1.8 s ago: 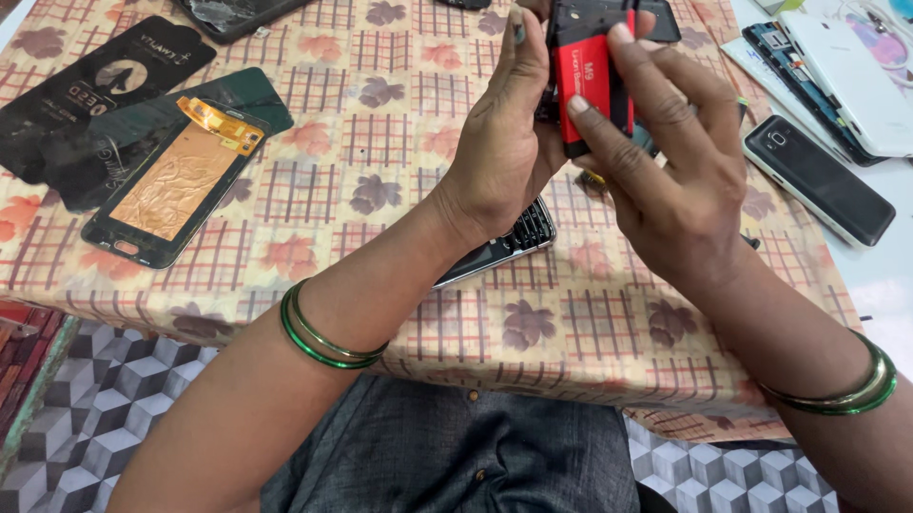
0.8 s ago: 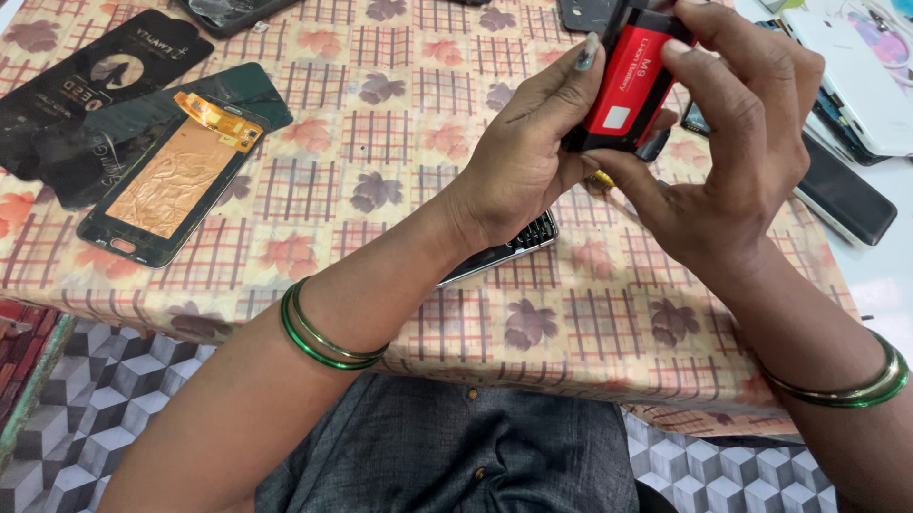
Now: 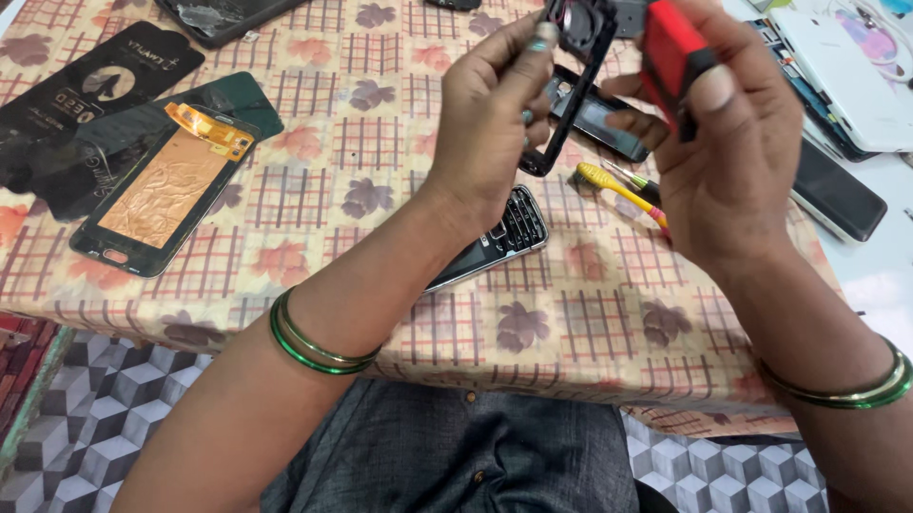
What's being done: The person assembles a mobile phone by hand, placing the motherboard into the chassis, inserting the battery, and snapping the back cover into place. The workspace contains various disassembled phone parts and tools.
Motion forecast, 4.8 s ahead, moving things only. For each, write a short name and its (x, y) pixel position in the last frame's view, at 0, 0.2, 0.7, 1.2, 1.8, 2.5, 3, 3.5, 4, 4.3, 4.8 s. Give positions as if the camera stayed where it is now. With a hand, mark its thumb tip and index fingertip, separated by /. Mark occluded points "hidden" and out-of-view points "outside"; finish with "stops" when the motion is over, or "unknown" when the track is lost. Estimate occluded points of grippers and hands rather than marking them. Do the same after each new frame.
red and black phone battery: (675, 66) (687, 61) (679, 74) (566, 134) (553, 138) (579, 132) (572, 108) (580, 85) (575, 72) hidden hidden
black phone chassis frame: (566, 78) (572, 75) (561, 102) (566, 100) (555, 89) (592, 88) (573, 78) (579, 54) (586, 50) (516, 40) (429, 19)
left hand: (551, 44)/(564, 10) (531, 43)/(558, 23) (586, 45)/(615, 69) (510, 24)/(603, 55) (508, 20)/(610, 48) (545, 39)/(625, 85) (522, 10)/(622, 34) (571, 47)/(593, 21) (614, 80)/(590, 37) outside/(535, 43) outside/(452, 0)
right hand: (720, 88)/(678, 32) (757, 75)/(696, 22) (754, 96)/(710, 28) (537, 199)/(612, 90) (537, 205)/(566, 121) (545, 190)/(679, 63) (589, 142)/(592, 120) (600, 126)/(611, 118) (608, 109)/(645, 104) (590, 122)/(636, 103) (518, 223)/(484, 154)

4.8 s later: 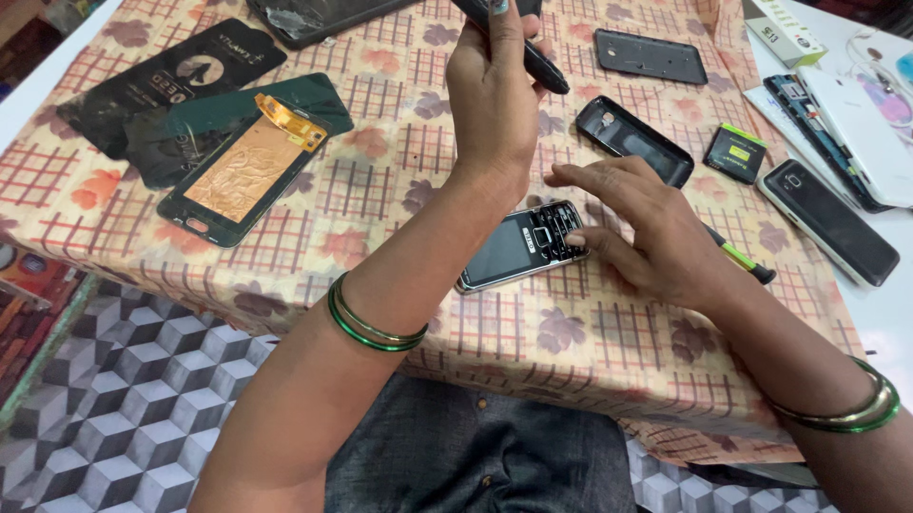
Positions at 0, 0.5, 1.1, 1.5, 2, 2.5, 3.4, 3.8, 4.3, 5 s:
red and black phone battery: hidden hidden (548, 55) (573, 18) (641, 103) hidden hidden hidden hidden hidden
black phone chassis frame: (519, 43) (518, 41) (528, 38) (568, 21) (642, 94) (637, 111) (630, 127) (589, 99) (610, 112) (607, 108)
black and silver keypad phone front: (519, 245) (519, 245) (526, 251) (616, 231) (678, 99) (666, 106) (647, 121) (593, 88) (615, 102) (612, 98)
left hand: (498, 3)/(539, 28) (507, 6)/(537, 12) (513, 1)/(548, 10) outside (666, 131)/(671, 76) (666, 158)/(680, 90) (667, 140)/(681, 111) (615, 72)/(582, 43) (630, 89)/(591, 44) (623, 87)/(598, 30)
right hand: (577, 233)/(555, 167) (531, 247)/(529, 202) (540, 252)/(534, 231) (652, 228)/(641, 208) (713, 116)/(694, 116) (695, 127)/(669, 129) (672, 141)/(703, 129) (638, 163)/(638, 100) (656, 183)/(656, 126) (648, 181)/(646, 137)

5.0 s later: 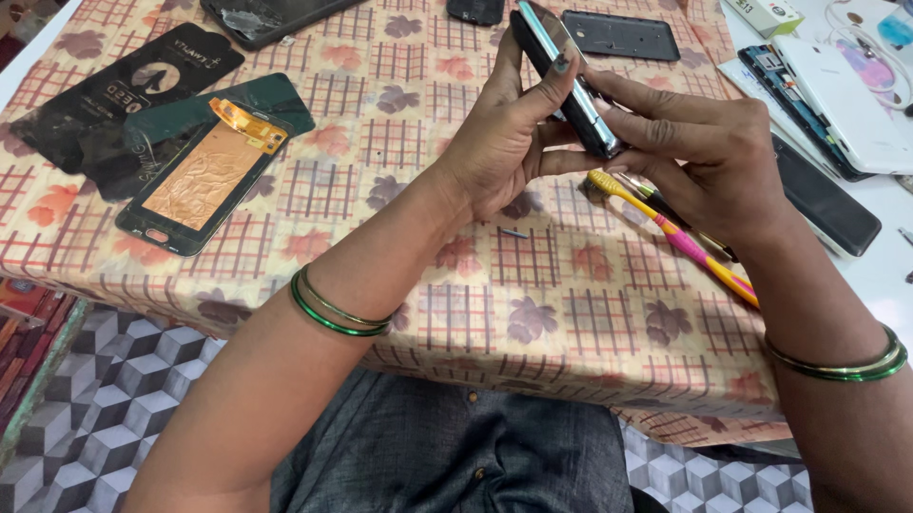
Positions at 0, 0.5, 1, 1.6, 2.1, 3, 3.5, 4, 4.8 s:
black phone chassis frame: (559, 88) (589, 113) (589, 132) (595, 132) (597, 128) (582, 91) (586, 96) (578, 103) hidden
black and silver keypad phone front: (571, 78) (610, 110) (613, 131) (617, 130) (617, 128) (593, 81) (596, 86) (593, 96) (614, 201)
left hand: (570, 65)/(548, 8) (612, 130)/(609, 22) (613, 146)/(622, 53) (613, 148)/(624, 70) (622, 153)/(630, 71) (630, 105)/outside (599, 82)/outside (615, 110)/(560, 18) (581, 194)/(580, 124)
right hand: (606, 160)/(598, 115) (587, 231)/(640, 32) (595, 231)/(638, 30) (610, 245)/(653, 29) (607, 245)/(646, 35) (601, 154)/(598, 74) (616, 151)/(610, 85) (651, 154)/(632, 90) (681, 229)/(667, 194)

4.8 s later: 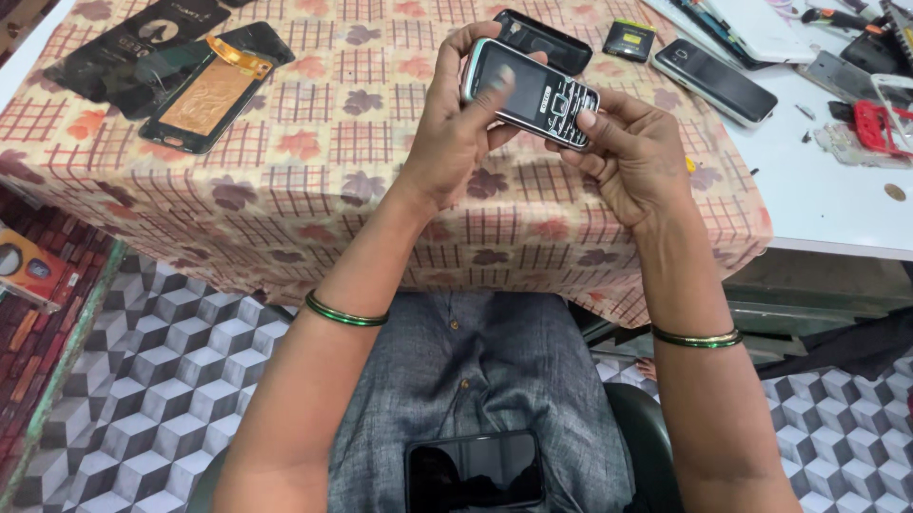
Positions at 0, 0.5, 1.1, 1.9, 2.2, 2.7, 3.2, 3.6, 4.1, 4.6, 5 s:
black phone chassis frame: hidden hidden (543, 105) (518, 119) (518, 107) (521, 109) (519, 111) (519, 114) (522, 117) (517, 108) (502, 104)
black and silver keypad phone front: (532, 95) (537, 121) (540, 118) (516, 126) (515, 114) (518, 116) (517, 118) (517, 122) (519, 123) (515, 116) (498, 111)
large black touchscreen smartphone: (475, 472) (475, 472) (475, 472) (475, 472) (475, 472) (478, 476) (560, 500) (550, 502) (539, 510) stops
left hand: (500, 81)/(497, 37) (469, 88)/(501, 63) (481, 95)/(488, 57) (493, 113)/(479, 84) (491, 106)/(478, 80) (490, 107)/(481, 78) (495, 111)/(483, 76) (496, 113)/(481, 85) (497, 115)/(481, 83) (490, 109)/(473, 78) (467, 97)/(458, 53)
right hand: (584, 113)/(576, 94) (578, 144)/(589, 110) (579, 146)/(597, 115) (559, 173)/(581, 131) (456, 464)/(449, 412) (475, 467)/(461, 428) (553, 474)/(537, 454) (535, 479)/(531, 448) (611, 248)/(597, 266) (583, 146)/(598, 109) (549, 150)/(562, 123)

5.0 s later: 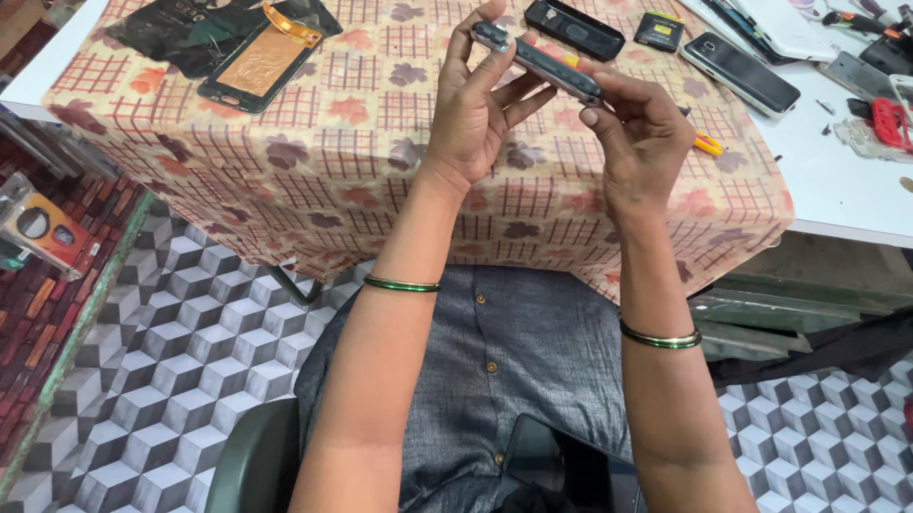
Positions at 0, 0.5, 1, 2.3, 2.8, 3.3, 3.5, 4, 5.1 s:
black phone chassis frame: (539, 60) (533, 66) (542, 79) (562, 77) (565, 80) (556, 63) (557, 64) hidden (568, 105)
black and silver keypad phone front: (535, 67) (528, 73) (536, 83) (554, 81) (560, 86) (552, 70) (553, 71) (582, 70) (571, 83)
left hand: (505, 51)/(496, 9) (504, 53)/(490, 5) (529, 65)/(510, 12) (556, 75)/(540, 25) (555, 76)/(543, 34) (531, 60)/(518, 8) (533, 62)/(523, 13) (517, 43)/(538, 28) (518, 49)/(534, 61)
right hand: (584, 109)/(600, 79) (581, 99)/(571, 67) (566, 111)/(558, 71) (569, 121)/(571, 65) (567, 111)/(575, 68) (585, 106)/(593, 65) (584, 102)/(595, 66) (624, 78)/(613, 65) (624, 75)/(610, 64)

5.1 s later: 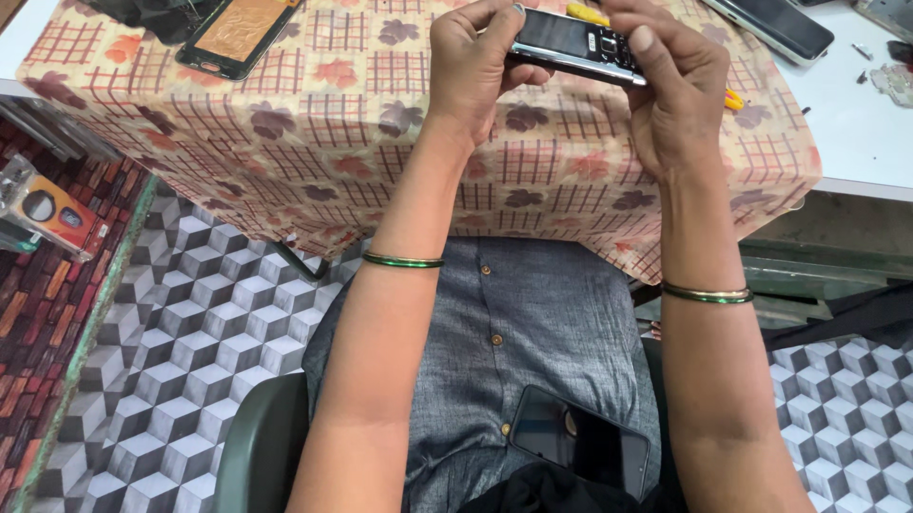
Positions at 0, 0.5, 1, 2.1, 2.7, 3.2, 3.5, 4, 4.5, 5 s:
black phone chassis frame: (573, 68) (571, 60) (609, 31) (604, 34) (595, 44) (591, 47) (596, 46) (591, 42) (598, 28) (598, 34)
black and silver keypad phone front: (576, 43) (571, 42) (614, 17) (608, 17) (600, 29) (596, 33) (598, 35) (594, 32) (617, 20) (607, 24)
left hand: (517, 5)/(535, 19) outside/(530, 15) outside/(541, 32) (568, 32)/(562, 18) (567, 34)/(564, 8) (573, 38)/(562, 11) (553, 21)/(554, 6) (548, 14)/(553, 6) (530, 4)/(547, 4) (536, 8)/(547, 5)
right hand: (636, 31)/(621, 18) (583, 80)/(604, 45) (630, 52)/(656, 20) (621, 52)/(649, 18) (655, 42)/(618, 25) (645, 33)/(612, 23) (587, 67)/(602, 21) (595, 57)/(600, 25) (619, 49)/(651, 15) (615, 53)/(636, 28)

